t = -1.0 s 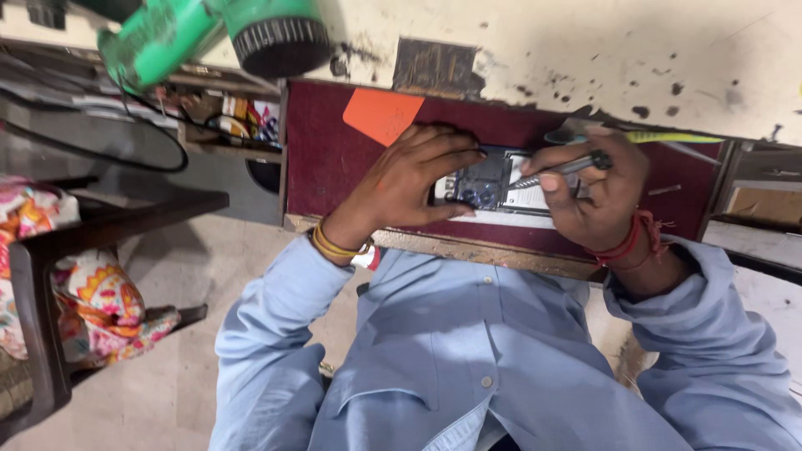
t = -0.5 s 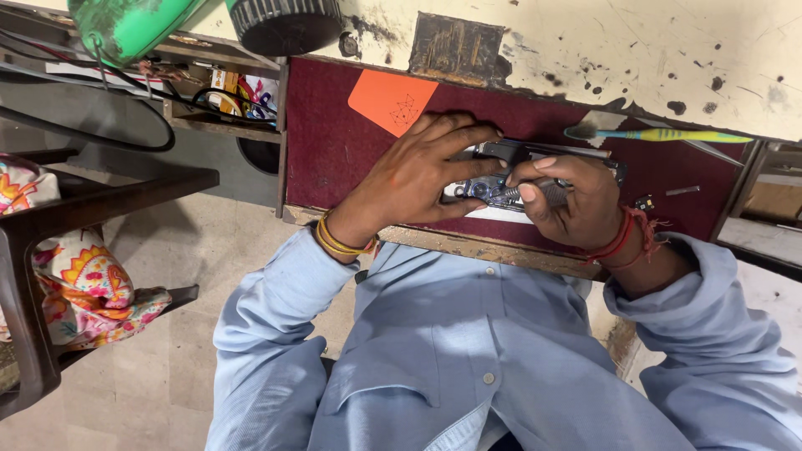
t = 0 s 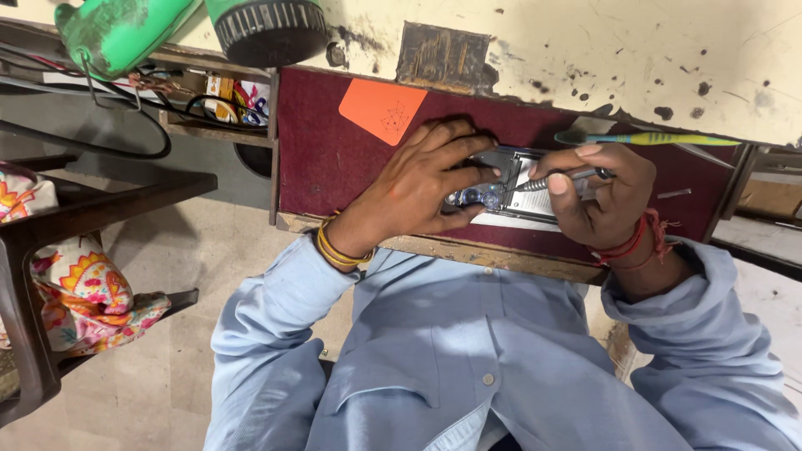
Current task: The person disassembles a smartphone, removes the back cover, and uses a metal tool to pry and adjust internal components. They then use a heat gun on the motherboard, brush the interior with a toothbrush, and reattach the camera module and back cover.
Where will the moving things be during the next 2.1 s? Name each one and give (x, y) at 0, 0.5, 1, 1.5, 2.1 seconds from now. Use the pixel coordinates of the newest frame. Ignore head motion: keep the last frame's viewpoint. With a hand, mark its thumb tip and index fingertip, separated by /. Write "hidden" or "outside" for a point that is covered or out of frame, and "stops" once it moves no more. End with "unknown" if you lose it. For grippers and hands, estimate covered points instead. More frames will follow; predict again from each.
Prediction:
metal precision screwdriver: (564, 178) (547, 195) (540, 212) (526, 221) (527, 216)
right hand: (552, 179)/(579, 146) (527, 199)/(536, 183) (518, 211)/(529, 202) (517, 230)/(531, 225) (513, 222)/(529, 216)

